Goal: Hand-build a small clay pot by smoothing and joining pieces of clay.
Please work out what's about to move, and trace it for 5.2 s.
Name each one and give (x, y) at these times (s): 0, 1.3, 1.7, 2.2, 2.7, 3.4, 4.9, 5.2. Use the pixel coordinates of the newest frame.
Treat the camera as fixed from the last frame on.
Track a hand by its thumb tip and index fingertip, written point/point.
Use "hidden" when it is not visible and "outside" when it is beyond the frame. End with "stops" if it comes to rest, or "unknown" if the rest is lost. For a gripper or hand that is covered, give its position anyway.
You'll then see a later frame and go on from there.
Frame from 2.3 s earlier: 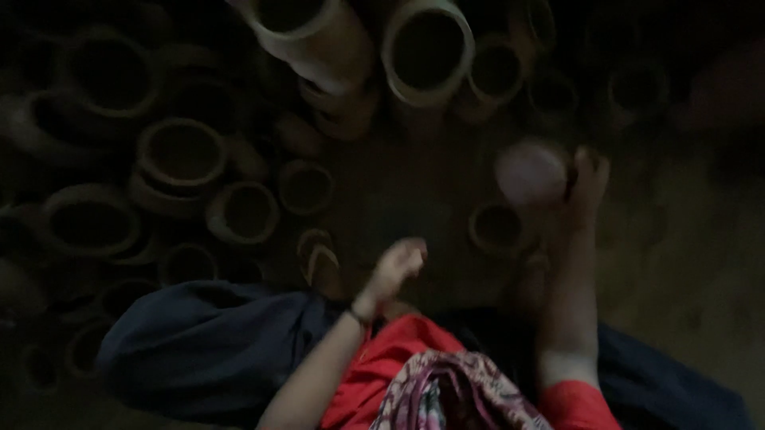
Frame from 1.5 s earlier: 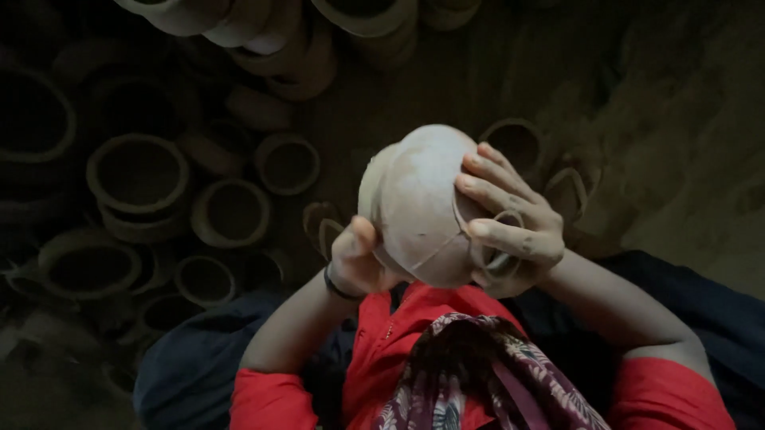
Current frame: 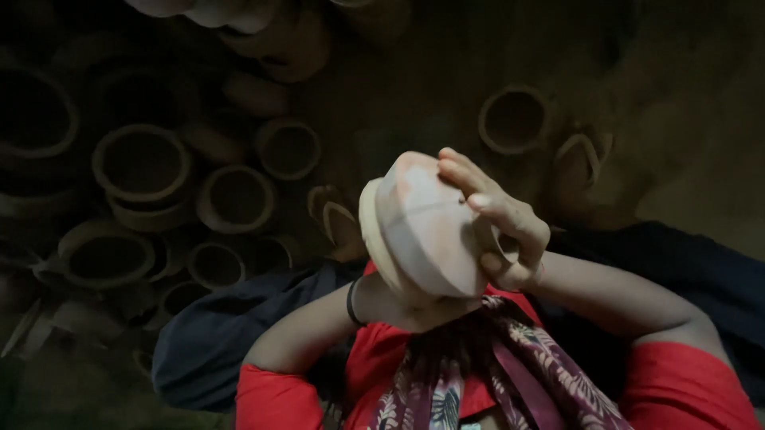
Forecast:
small clay pot with a seam: (424, 229) (430, 177) (443, 171) (417, 196) hidden hidden hidden hidden
clay pot with bumps and a recessed base: hidden hidden hidden hidden hidden hidden (699, 236) (661, 186)
left hand: (476, 327)/(512, 274) (453, 244)/(452, 193) (443, 209)/(422, 150) (388, 190)/(391, 165) (404, 188)/(407, 177) (419, 199)/(419, 189) (432, 170)/(430, 155) (447, 194)/(447, 175)
right hand: (486, 256)/(473, 193) (454, 143)/(429, 142) (443, 154)/(416, 142) (450, 143)/(440, 131) (473, 141)/(473, 111) (474, 146)/(481, 117) (499, 10)/(486, 5) (489, 35)/(485, 30)

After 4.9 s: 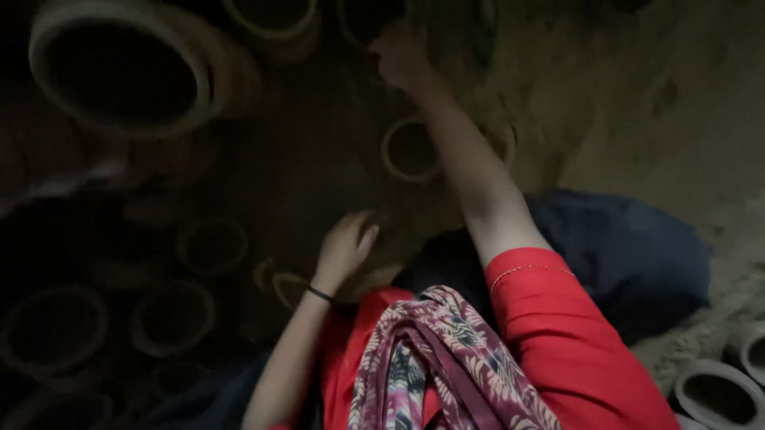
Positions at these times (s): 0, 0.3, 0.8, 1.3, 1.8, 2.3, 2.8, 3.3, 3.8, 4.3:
ring-shaped scraping tool: hidden hidden hidden hidden hidden (308, 380) (335, 312) (320, 213) (284, 242) (359, 327)
clay pot with bumps and a recessed base: (655, 203) (592, 176) (405, 271) (383, 276) (350, 284) (289, 299) (311, 303) (353, 267) (293, 287) (314, 303)
left hand: (374, 227)/(369, 211) (388, 251)/(385, 230) (400, 299)/(396, 279) (366, 208)/(373, 136) (319, 288)/(325, 247) (302, 334)/(326, 279) (389, 390)/(387, 351) (388, 325)/(402, 302) (304, 332)/(339, 267) (370, 375)/(378, 323)
right hand: (392, 54)/(380, 52) (393, 77)/(388, 73) (382, 78)/(379, 66) (302, 181)/(289, 164) (316, 287)/(275, 250) (354, 410)/(277, 367) (393, 355)/(296, 291) (324, 206)/(290, 194) (292, 281)/(271, 194) (372, 335)/(330, 294)

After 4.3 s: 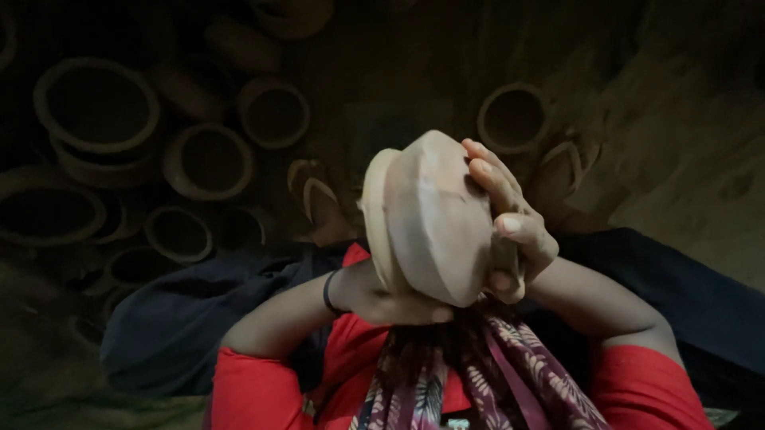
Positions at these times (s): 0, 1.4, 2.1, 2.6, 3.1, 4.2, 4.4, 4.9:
ring-shaped scraping tool: (507, 263) (508, 257) (510, 271) (525, 283) (521, 242) (496, 208) (476, 130) (523, 267)
clay pot with bumps and a recessed base: (428, 220) (417, 222) (421, 212) (421, 244) (432, 252) (439, 234) (438, 224) (423, 223)
left hand: (443, 313)/(474, 266) (384, 279)/(430, 222) (352, 236)/(420, 168) (411, 331)/(446, 288) (471, 300)/(495, 244) (458, 320)/(482, 247) (451, 324)/(477, 240) (421, 317)/(453, 248)
right hand: (500, 276)/(504, 216) (507, 293)/(506, 245) (505, 324)/(483, 240) (527, 330)/(499, 278) (549, 250)/(491, 174) (509, 230)/(478, 165) (521, 125)/(466, 104) (505, 304)/(505, 236)

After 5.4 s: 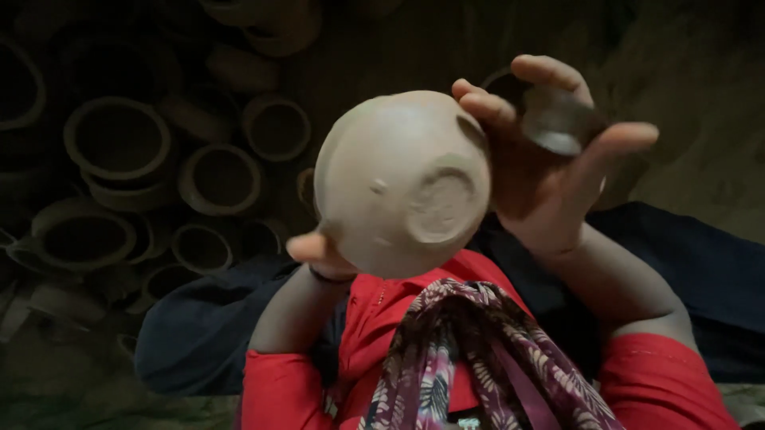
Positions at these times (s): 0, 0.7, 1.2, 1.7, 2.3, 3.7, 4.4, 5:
ring-shaped scraping tool: (557, 121) (472, 244) (483, 262) (484, 291) (500, 275) (488, 154) (475, 112) (603, 65)
clay pot with bumps and a recessed base: (403, 183) (417, 209) (420, 206) (418, 207) (414, 205) (387, 170) (375, 136) (367, 114)
left hand: (317, 258)/(383, 191) (366, 295)/(401, 214) (371, 299)/(411, 216) (363, 289)/(394, 208) (354, 284)/(393, 211) (411, 244)/(379, 164) (402, 219)/(361, 138) (390, 181)/(356, 120)
right hand: (644, 156)/(531, 93) (415, 286)/(467, 182) (424, 304)/(466, 206) (431, 288)/(454, 226) (462, 270)/(468, 215) (465, 178)/(471, 109) (494, 124)/(461, 70) (576, 132)/(533, 148)

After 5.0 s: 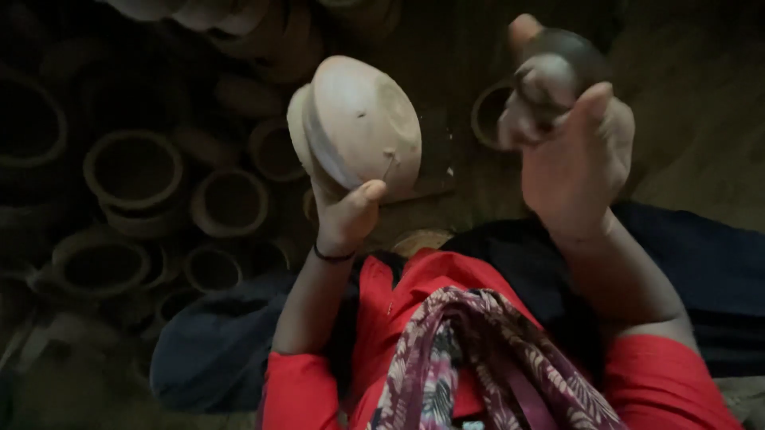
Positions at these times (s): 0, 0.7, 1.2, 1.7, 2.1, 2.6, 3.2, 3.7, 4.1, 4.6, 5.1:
ring-shaped scraping tool: (559, 74) (467, 224) (488, 234) (473, 131) (480, 204) (446, 93) (462, 84) (478, 75) (413, 173) (430, 190) (423, 183)
clay pot with bumps and a recessed base: (356, 131) (404, 176) (413, 204) (410, 181) (417, 185) (438, 162) (440, 142) (428, 153) (424, 157) stops
left hand: (380, 192)/(347, 138) (413, 237)/(427, 170) (459, 290)/(480, 245) (425, 266)/(437, 214) (450, 269)/(463, 235) (439, 177)/(447, 170) (417, 138)/(431, 133) (388, 144)/(402, 171) (381, 147)/(415, 164) (382, 152)/(413, 175) (386, 158)/(416, 177)
right hand: (542, 134)/(507, 152) (450, 243)/(453, 175) (480, 261)/(475, 188) (474, 159)/(452, 89) (447, 218)/(452, 152) (453, 93)/(427, 100) (476, 89)/(444, 98) (489, 87)/(478, 60) (384, 185)/(402, 128) (398, 184)/(408, 146) (407, 192)/(411, 141)

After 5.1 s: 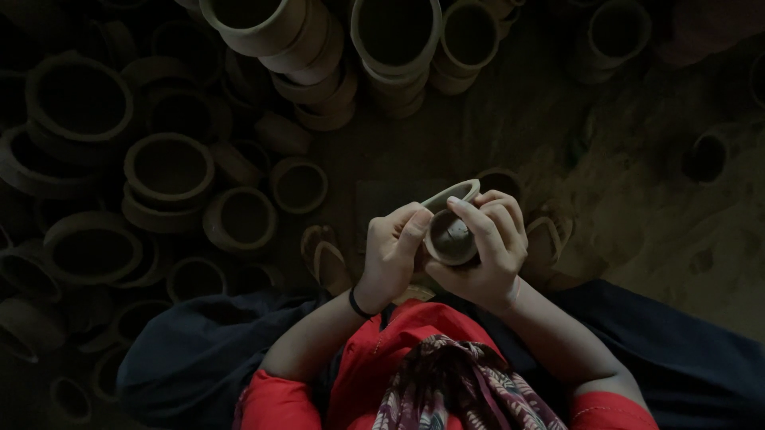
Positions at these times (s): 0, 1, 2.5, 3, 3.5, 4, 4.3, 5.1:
left hand: (422, 211)/(437, 232) (423, 214)/(439, 232) (429, 219)/(442, 232) (428, 222)/(438, 235) (427, 219)/(441, 232) (404, 214)/(436, 227) (406, 214)/(432, 233) (410, 203)/(432, 223)
right hand: (433, 243)/(454, 201) (437, 238)/(445, 199) (440, 234)/(464, 194) (434, 229)/(451, 197) (434, 232)/(447, 198) (424, 229)/(451, 191) (424, 236)/(446, 198) (419, 227)/(443, 192)

